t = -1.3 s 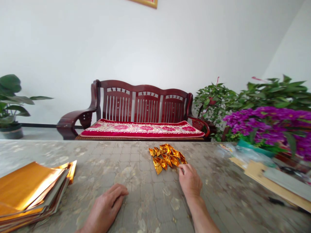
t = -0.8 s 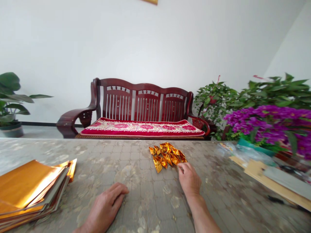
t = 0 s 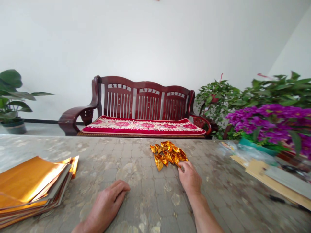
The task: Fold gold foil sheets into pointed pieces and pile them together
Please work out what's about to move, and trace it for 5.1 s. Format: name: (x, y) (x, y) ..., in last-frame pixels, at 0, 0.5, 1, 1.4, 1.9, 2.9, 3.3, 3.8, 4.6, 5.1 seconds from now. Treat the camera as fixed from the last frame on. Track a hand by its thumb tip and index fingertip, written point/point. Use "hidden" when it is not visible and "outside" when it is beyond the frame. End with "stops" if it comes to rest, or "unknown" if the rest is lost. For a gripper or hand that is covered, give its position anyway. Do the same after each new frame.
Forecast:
gold foil sheet: (32, 177) (32, 177) (32, 177) (32, 177) (32, 177) (32, 177) (27, 179) (35, 174) (118, 179) (117, 179)
left hand: (125, 190)/(130, 194) (124, 191)/(129, 194) (124, 190)/(130, 192) (123, 191)/(126, 193) (92, 162)/(94, 160) (59, 173)/(54, 173) (51, 170)/(46, 179) (48, 170)/(45, 181) (122, 199)/(123, 204) (121, 192)/(126, 192)
right hand: (180, 168)/(178, 164) (179, 169)/(178, 166) (190, 163)/(188, 161) (170, 170)/(166, 168) (163, 177)/(158, 177) (162, 177)/(157, 177) (162, 176)/(157, 177) (167, 170)/(163, 168) (174, 166)/(170, 162) (172, 166)/(165, 158)

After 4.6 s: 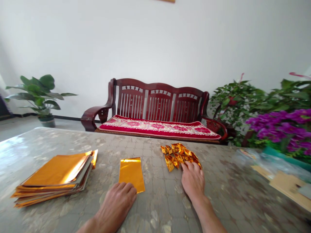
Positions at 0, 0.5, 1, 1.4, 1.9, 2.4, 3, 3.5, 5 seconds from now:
folded pointed gold foil piece: (181, 159) (180, 158) (140, 180) (140, 181) (141, 182) (140, 183) (188, 160) (183, 160) (181, 162)
left hand: (135, 194)/(135, 198) (135, 187)/(139, 188) (130, 178)/(135, 173) (131, 180)/(135, 177) (132, 182)/(137, 178) (132, 181)/(136, 176) (126, 180)/(131, 176) (127, 181)/(131, 182) (127, 189)/(132, 187)
right hand: (186, 169)/(181, 164) (183, 168)/(177, 160) (155, 186)/(146, 185) (156, 187)/(146, 184) (158, 190)/(146, 184) (155, 190)/(145, 185) (189, 168)/(187, 159) (188, 171)/(184, 163) (202, 171)/(199, 162)

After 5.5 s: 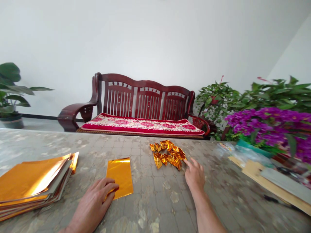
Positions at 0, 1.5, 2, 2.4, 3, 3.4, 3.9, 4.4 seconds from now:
folded pointed gold foil piece: (182, 155) (121, 185) (121, 187) (118, 189) (117, 189) (117, 189) (118, 188) (180, 152)
left hand: (113, 192)/(119, 189) (117, 182)/(122, 178) (117, 184)/(121, 180) (118, 186)/(122, 185) (119, 189)/(123, 184) (117, 187)/(123, 180) (118, 186)/(122, 179) (115, 183)/(120, 177)
right hand: (191, 168)/(185, 160) (145, 187)/(134, 183) (145, 190)/(131, 185) (145, 190)/(130, 185) (144, 191)/(131, 185) (144, 191)/(131, 186) (143, 191)/(130, 187) (186, 162)/(182, 155)

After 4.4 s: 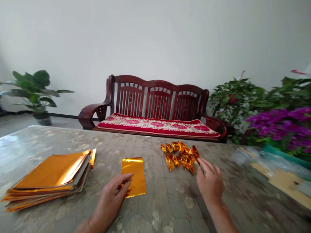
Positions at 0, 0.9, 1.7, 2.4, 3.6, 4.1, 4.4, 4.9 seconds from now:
gold foil sheet: (133, 177) (133, 177) (133, 177) (136, 181) (138, 186) (139, 190) (141, 189) (141, 192)
folded pointed gold foil piece: (195, 155) (197, 164) (200, 168) stops
left hand: (130, 181)/(134, 176) (130, 185)/(133, 182) (131, 197)/(135, 183) (131, 193)/(137, 185) (127, 182)/(123, 192) (128, 182)/(125, 194) (127, 182)/(125, 193) (131, 188)/(133, 191)
right hand: (201, 166)/(198, 158) (203, 171)/(199, 166) (159, 191)/(152, 177) (151, 190)/(145, 188) (153, 187)/(152, 192) (153, 195)/(151, 198) (157, 187)/(152, 190) (153, 200)/(153, 205)

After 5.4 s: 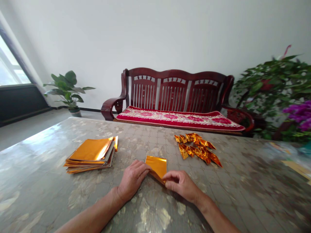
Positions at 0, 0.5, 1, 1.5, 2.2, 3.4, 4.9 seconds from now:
gold foil sheet: (156, 170) (152, 167) (153, 172) (158, 177) (161, 171) (138, 154) (138, 154)
folded pointed gold foil piece: (183, 151) (183, 151) (183, 151) (183, 151) (183, 151) (183, 151) (157, 174)
left hand: (149, 169)/(151, 171) (143, 169)/(149, 161) (141, 164)/(142, 154) (141, 175)/(153, 167) (146, 180)/(162, 172) (129, 153)/(134, 147) (158, 175)/(156, 172)
right hand: (165, 184)/(162, 184) (167, 179)/(164, 183) (172, 175)/(168, 177) (172, 174)/(164, 173) (167, 175)/(164, 174) (182, 163)/(180, 157) (161, 171)/(164, 175)

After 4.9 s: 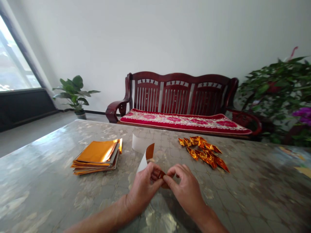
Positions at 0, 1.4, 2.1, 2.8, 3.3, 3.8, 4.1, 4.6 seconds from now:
folded pointed gold foil piece: (161, 177) (163, 190) (164, 195) (163, 193) (161, 189) (162, 188) (162, 188) (162, 183)
left hand: (163, 179)/(161, 176) (163, 181)/(159, 183) (164, 184)/(160, 187) (164, 189)/(163, 190) (168, 196)/(167, 187) (161, 185)/(165, 184) (160, 182)/(162, 184) (159, 181)/(160, 185)
right hand: (166, 175)/(169, 178) (163, 182)/(163, 185) (163, 186)/(164, 191) (165, 187)/(165, 192) (163, 184)/(163, 189) (165, 182)/(163, 185) stops

